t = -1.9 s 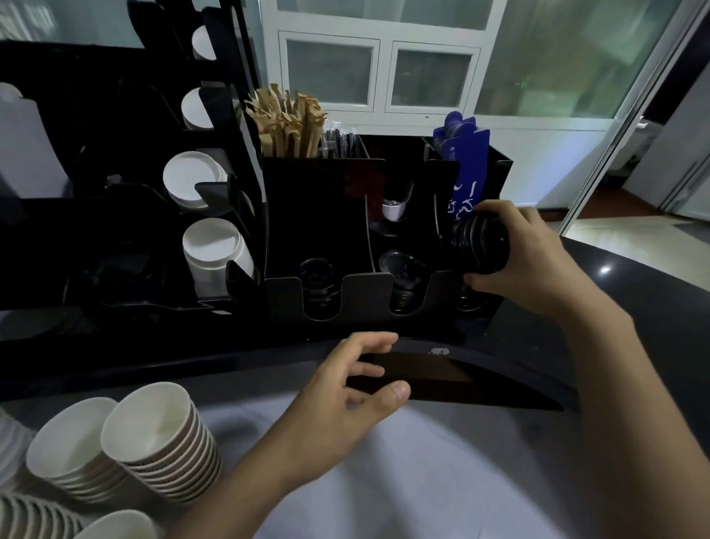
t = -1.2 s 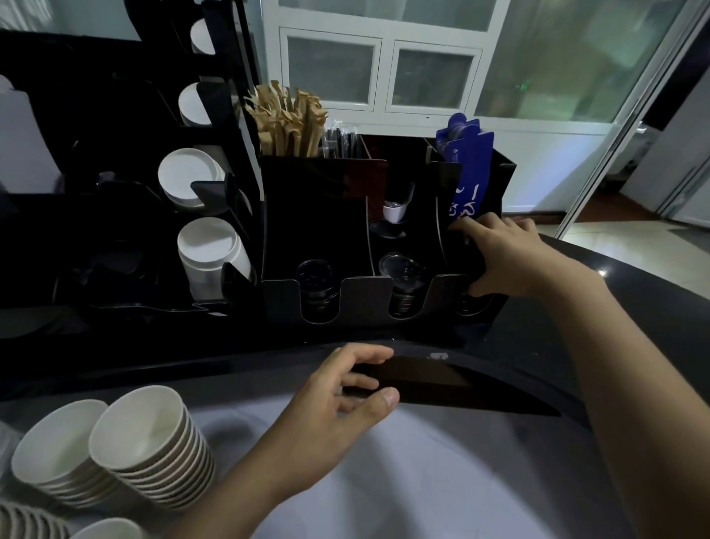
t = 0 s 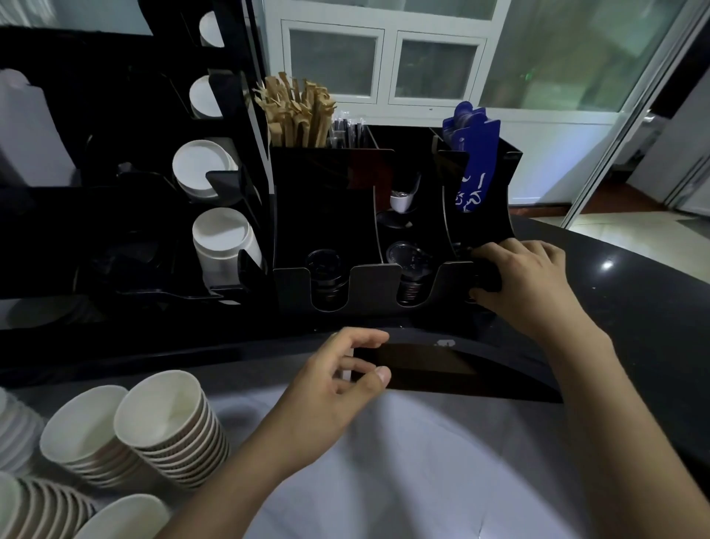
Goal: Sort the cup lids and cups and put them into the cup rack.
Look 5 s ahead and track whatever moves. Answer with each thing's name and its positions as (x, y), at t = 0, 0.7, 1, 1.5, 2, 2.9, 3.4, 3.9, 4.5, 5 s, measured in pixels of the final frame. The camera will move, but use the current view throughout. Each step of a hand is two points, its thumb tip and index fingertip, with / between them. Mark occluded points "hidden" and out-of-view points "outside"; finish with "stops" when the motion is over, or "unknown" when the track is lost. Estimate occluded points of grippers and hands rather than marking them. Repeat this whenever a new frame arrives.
stack of black cup lids: (480, 275) (465, 276) stops
left hand: (386, 370)/(392, 338) (335, 393)/(346, 362) (277, 419)/(286, 387) (105, 481)/(117, 439) outside outside outside outside outside outside
right hand: (472, 293)/(474, 254) (399, 355)/(392, 326) (331, 395)/(320, 367) (147, 469)/(127, 445) outside outside outside outside outside outside

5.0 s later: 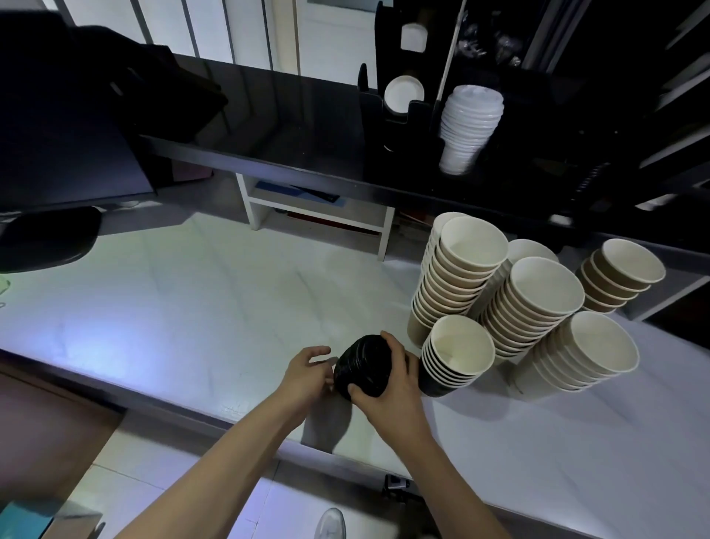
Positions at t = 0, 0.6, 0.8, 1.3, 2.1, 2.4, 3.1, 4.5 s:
stack of black cup lids: (363, 368) (361, 363) (360, 348) (387, 319) (538, 331) (614, 328) outside outside
left hand: (326, 377)/(329, 358) (324, 355)/(336, 345) (327, 337)/(337, 321) (347, 297)/(357, 286) (525, 311)/(519, 266) (643, 347)/(608, 256) outside outside
right hand: (351, 389)/(381, 333) (345, 387)/(385, 332) (345, 372)/(391, 323) (373, 359)/(433, 293) (534, 387)/(603, 295) (620, 383)/(682, 284) outside outside

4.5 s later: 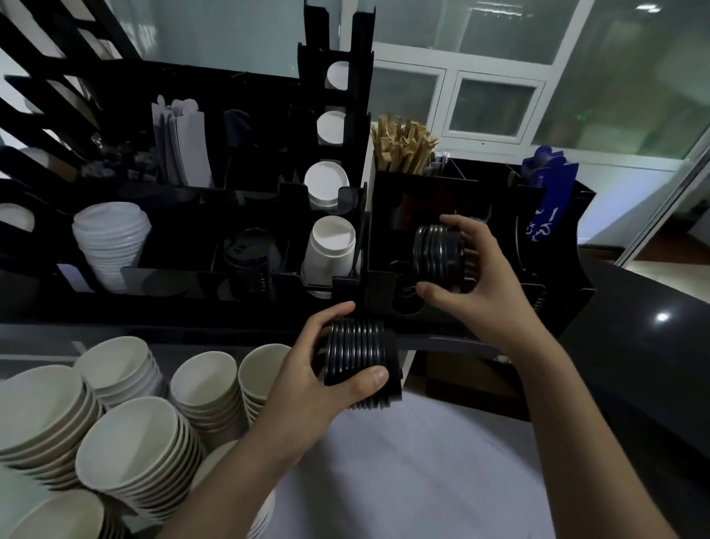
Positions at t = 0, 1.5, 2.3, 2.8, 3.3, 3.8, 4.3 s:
stack of black cup lids: (359, 361) (367, 365) (405, 377) (411, 375) (408, 371) (410, 368) (415, 362)
small stack of black cup lids: (439, 256) (407, 267) stops
small stack of black cup lids: hidden hidden hidden hidden (504, 287) (488, 253) (478, 268)
left hand: (385, 382)/(358, 308) (390, 385)/(364, 317) (419, 405)/(393, 327) (423, 399)/(397, 329) (427, 391)/(401, 322) (427, 392)/(404, 322) (433, 385)/(409, 319)
right hand: (420, 290)/(443, 219) (419, 292)/(416, 244) (403, 422)/(416, 332) (418, 416)/(431, 328) (480, 326)/(508, 252) (481, 287)/(480, 225) (470, 300)/(473, 240)

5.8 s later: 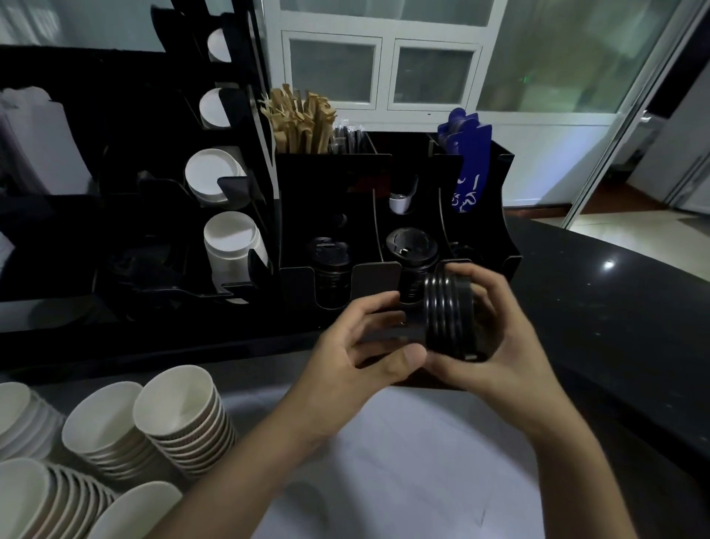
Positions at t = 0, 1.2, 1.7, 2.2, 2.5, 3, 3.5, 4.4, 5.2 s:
stack of black cup lids: (450, 317) (469, 237) (472, 255) (468, 258) (468, 258) (468, 258) hidden hidden hidden
left hand: (422, 358)/(401, 298) (387, 346)/(387, 312) (382, 339)/(381, 308) (357, 344)/(367, 326) (312, 365)/(326, 346) (205, 421)/(214, 402) (38, 499)/(50, 476) outside outside
right hand: (418, 364)/(447, 271) (466, 276)/(462, 206) (468, 287)/(467, 234) (435, 305)/(431, 287) (383, 337)/(377, 321) (266, 393)/(250, 379) (113, 455)/(87, 451) outside outside

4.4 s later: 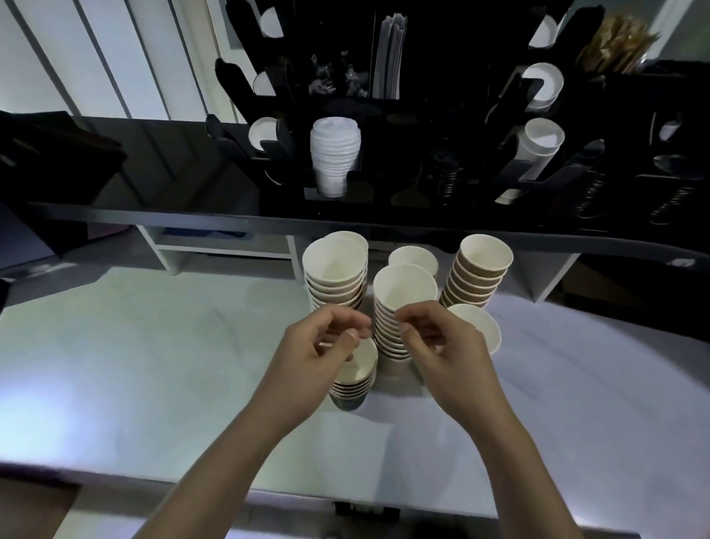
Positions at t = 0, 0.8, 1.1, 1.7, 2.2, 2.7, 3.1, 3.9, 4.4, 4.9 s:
stack of black paper cups: (353, 374) (353, 374) (347, 369) (343, 370) (345, 350) (337, 309) (316, 268) (239, 136) (215, 117) (213, 109)
left hand: (349, 333)/(366, 326) (316, 387)/(315, 345) (337, 395)/(324, 350) (336, 398)/(314, 345) (337, 386)/(304, 325) (326, 355)/(284, 305) (307, 307)/(268, 253) (211, 176)/(194, 125) (185, 145)/(175, 92) (190, 127)/(179, 72)
right hand: (407, 327)/(399, 319) (371, 387)/(373, 355) (361, 390)/(372, 351) (357, 392)/(366, 349) (371, 377)/(374, 328) (362, 341)/(385, 300) (345, 272)/(358, 248) (242, 207)/(265, 118) (215, 161)/(224, 83) (193, 101)/(216, 68)

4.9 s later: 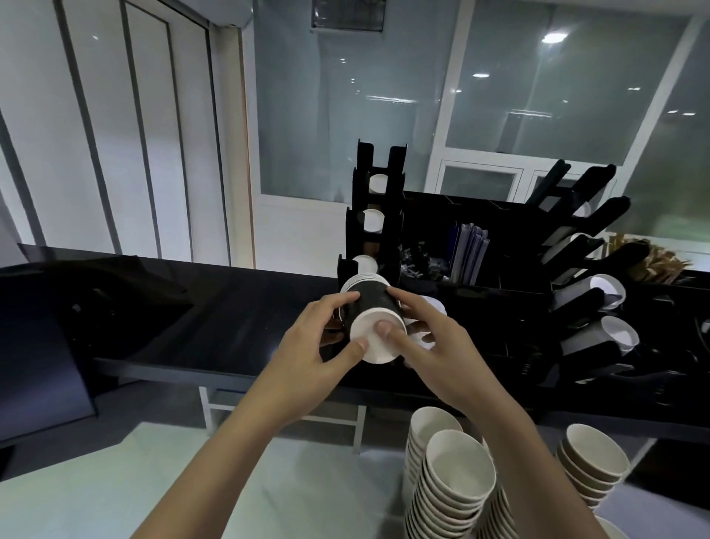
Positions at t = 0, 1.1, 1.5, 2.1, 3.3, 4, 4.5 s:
stack of black paper cups: (374, 318) (368, 299) (367, 304) (361, 308) stops
left hand: (363, 340)/(360, 294) (364, 294)/(358, 281) (351, 310)/(356, 289) (363, 335)/(369, 312) (504, 485)/(520, 472) outside outside
right hand: (384, 327)/(386, 288) (378, 278)/(382, 282) (390, 296)/(378, 291) (418, 314)/(407, 306) (571, 465)/(557, 452) (632, 534)/(618, 523) outside

